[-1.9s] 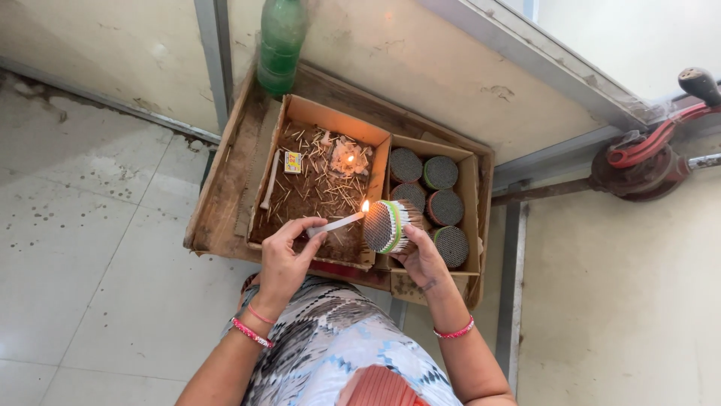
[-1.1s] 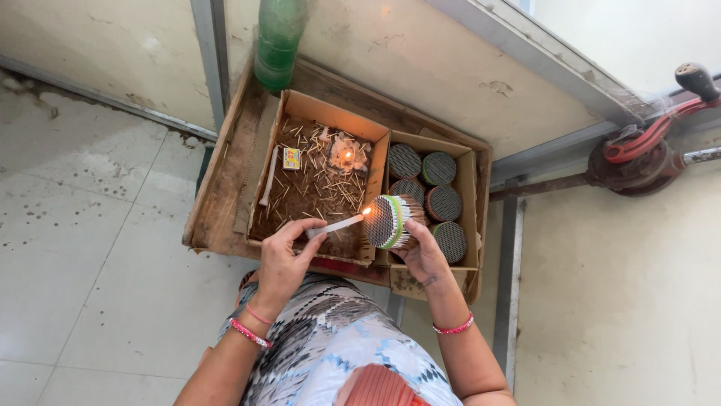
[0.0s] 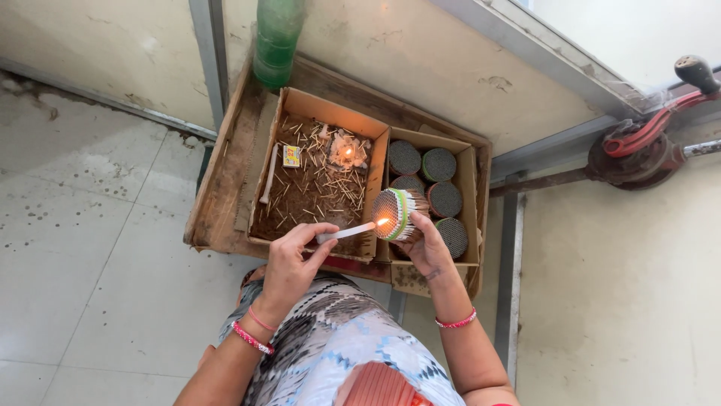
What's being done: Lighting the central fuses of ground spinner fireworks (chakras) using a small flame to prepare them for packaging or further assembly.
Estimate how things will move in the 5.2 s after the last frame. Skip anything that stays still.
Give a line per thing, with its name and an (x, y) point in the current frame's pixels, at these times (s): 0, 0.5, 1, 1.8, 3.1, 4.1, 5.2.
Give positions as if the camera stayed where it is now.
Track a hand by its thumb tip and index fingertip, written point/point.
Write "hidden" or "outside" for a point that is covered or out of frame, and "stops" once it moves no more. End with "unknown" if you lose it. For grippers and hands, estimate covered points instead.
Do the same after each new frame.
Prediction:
thin white candle: (346, 232) (347, 234) (348, 237) (338, 211) (273, 225) (274, 252) (350, 203)
round tube bundle with green band: (400, 214) (402, 213) (404, 209) (393, 217) (446, 218) (492, 170) (481, 172)
round tube bundle with red band: hidden hidden hidden hidden (402, 234) (402, 234) (388, 247)
left hand: (333, 242)/(334, 230) (333, 243)/(333, 231) (333, 245)/(335, 233) (326, 220)/(325, 206) (260, 238)/(260, 228) (267, 266)/(261, 260) (339, 212)/(339, 203)
right hand: (417, 214)/(402, 209) (421, 213)/(405, 206) (424, 208)/(406, 200) (416, 216)/(400, 208) (448, 220)/(440, 210) (506, 166)/(491, 164) (406, 269)/(416, 208)

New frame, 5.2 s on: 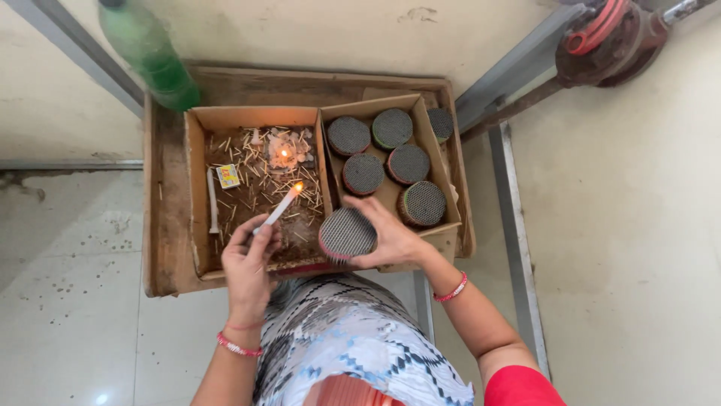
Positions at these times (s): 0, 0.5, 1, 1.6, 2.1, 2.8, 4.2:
thin white candle: (276, 213) (254, 221) (228, 235) (220, 233) (228, 233) (229, 223) (231, 211)
round tube bundle with red band: (347, 236) (309, 232) (323, 221) (328, 224) (329, 221) (329, 219) (328, 191)
left hand: (265, 228)/(266, 217) (240, 239)/(245, 226) (213, 247)/(215, 236) (208, 244)/(207, 233) (216, 245)/(216, 233) (219, 234)/(217, 223) (223, 223)/(222, 210)
right hand: (356, 261)/(350, 194) (314, 214)/(290, 214) (321, 229)/(307, 228) (320, 216)/(311, 218) (319, 212)/(312, 214) (321, 207)/(313, 208) (315, 179)/(310, 179)

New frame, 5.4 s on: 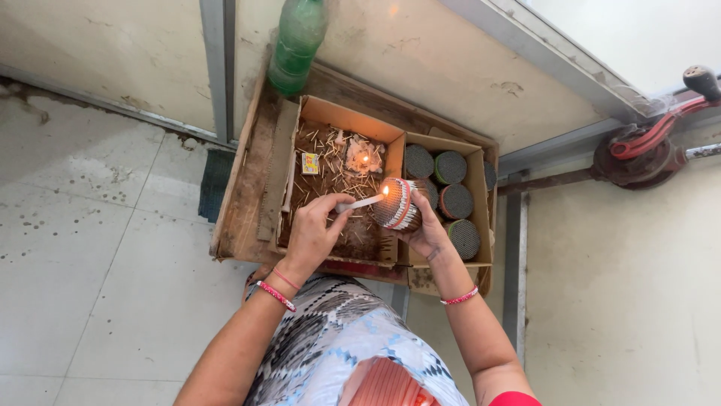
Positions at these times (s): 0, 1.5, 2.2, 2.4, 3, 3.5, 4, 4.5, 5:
round tube bundle with red band: (400, 205) (402, 199) (406, 196) stops
right hand: (418, 192)/(398, 191) (420, 185)/(399, 187) (425, 183)/(404, 183) (425, 182)/(404, 183) (429, 179)/(410, 180) (430, 183)/(408, 183) (426, 187)/(404, 186) (428, 182)/(407, 183) (429, 182)/(407, 181)

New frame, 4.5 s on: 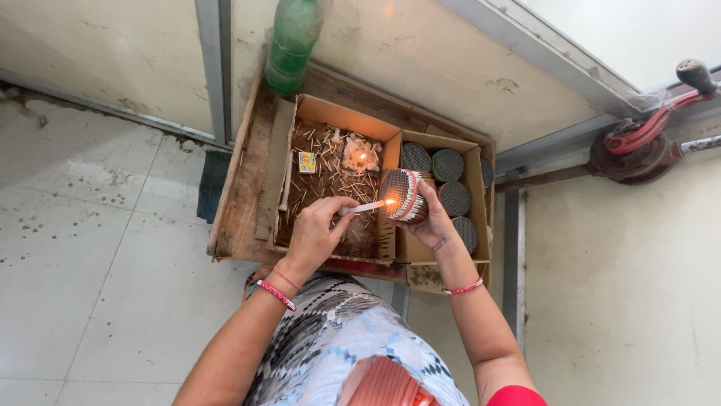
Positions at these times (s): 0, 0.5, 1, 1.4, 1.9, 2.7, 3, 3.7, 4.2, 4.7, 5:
thin white candle: (363, 208) (360, 207) (361, 195) (367, 202) (358, 192) (374, 207) (375, 214) (369, 215) (358, 193) (355, 212) (364, 216)
round tube bundle with red band: (406, 196) (406, 195) (400, 202) (403, 201) (398, 208) (405, 206) (406, 204) (408, 201) (401, 207) (409, 201) (411, 198)
left hand: (352, 216)/(353, 204) (349, 214)/(351, 204) (349, 203)/(350, 193) (355, 211)/(357, 201) (347, 200)/(347, 190) (361, 217)/(363, 204) (362, 223)/(365, 210) (356, 224)/(358, 212) (346, 202)/(346, 190) (344, 220)/(345, 208) (352, 225)/(353, 213)
right hand: (425, 182)/(404, 183) (426, 181)/(405, 181) (418, 188)/(397, 189) (420, 188)/(400, 190) (414, 197)/(397, 197) (421, 194)/(402, 194) (426, 192)/(406, 192) (427, 191)/(407, 189) (422, 197)/(401, 196) (430, 192)/(409, 188) (431, 192)/(408, 186)

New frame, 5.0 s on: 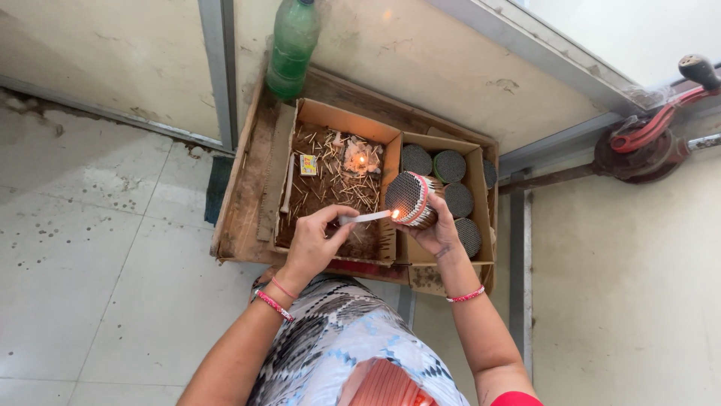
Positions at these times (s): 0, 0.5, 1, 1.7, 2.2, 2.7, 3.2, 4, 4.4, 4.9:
thin white candle: (365, 218) (360, 188) (371, 173) (374, 151) (377, 150) (381, 148) (366, 172) (374, 158) (379, 152) (326, 179)
round tube bundle with red band: (413, 200) (385, 221) (375, 217) (390, 196) (383, 191) (394, 192) (376, 222) (384, 204) (389, 195) (389, 202)
left hand: (353, 226)/(354, 214) (349, 198)/(350, 193) (351, 163)/(337, 132) (383, 171)/(363, 128) (367, 164)/(346, 127) (313, 141)/(299, 121) (362, 161)/(340, 110) (384, 165)/(370, 112) (362, 174)/(372, 163) (319, 188)/(320, 180)
right hand: (433, 194)/(410, 187) (416, 211)/(382, 202) (387, 206)/(367, 199) (390, 184)/(369, 176) (390, 177)/(367, 169) (421, 178)/(390, 166) (401, 206)/(376, 195) (386, 197)/(368, 188) (418, 183)/(389, 173) (409, 199)/(388, 189)

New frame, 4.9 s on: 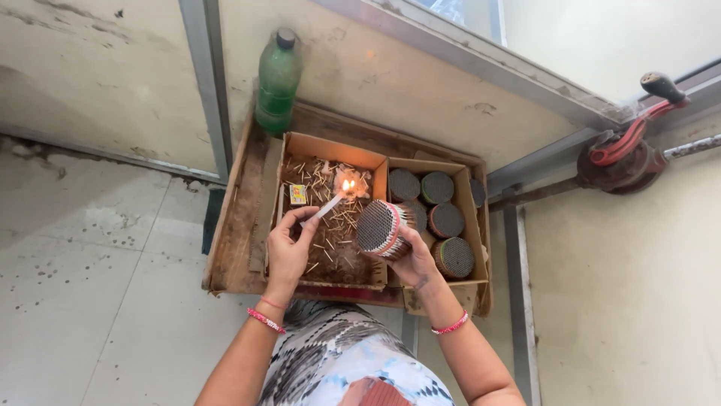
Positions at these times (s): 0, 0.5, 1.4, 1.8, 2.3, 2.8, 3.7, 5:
thin white candle: (323, 210) (346, 233) (350, 240) (348, 240) (357, 247) (345, 237) (344, 242) (355, 246)
round tube bundle with red band: (385, 229) (383, 246) (388, 243) (389, 244) (392, 241) (391, 246) (392, 242) (396, 235)
left hand: (317, 219)/(318, 211) (337, 241)/(337, 231) (339, 247)/(340, 237) (340, 248)/(340, 238) (347, 256)/(348, 245) (337, 245)/(336, 236) (334, 251)/(334, 241) (342, 253)/(341, 240)
right hand: (404, 225)/(385, 216) (401, 236)/(384, 233) (406, 233)/(389, 232) (407, 235)/(390, 234) (408, 233)/(393, 233) (408, 238)/(392, 237) (412, 234)/(397, 233) (415, 225)/(397, 224)

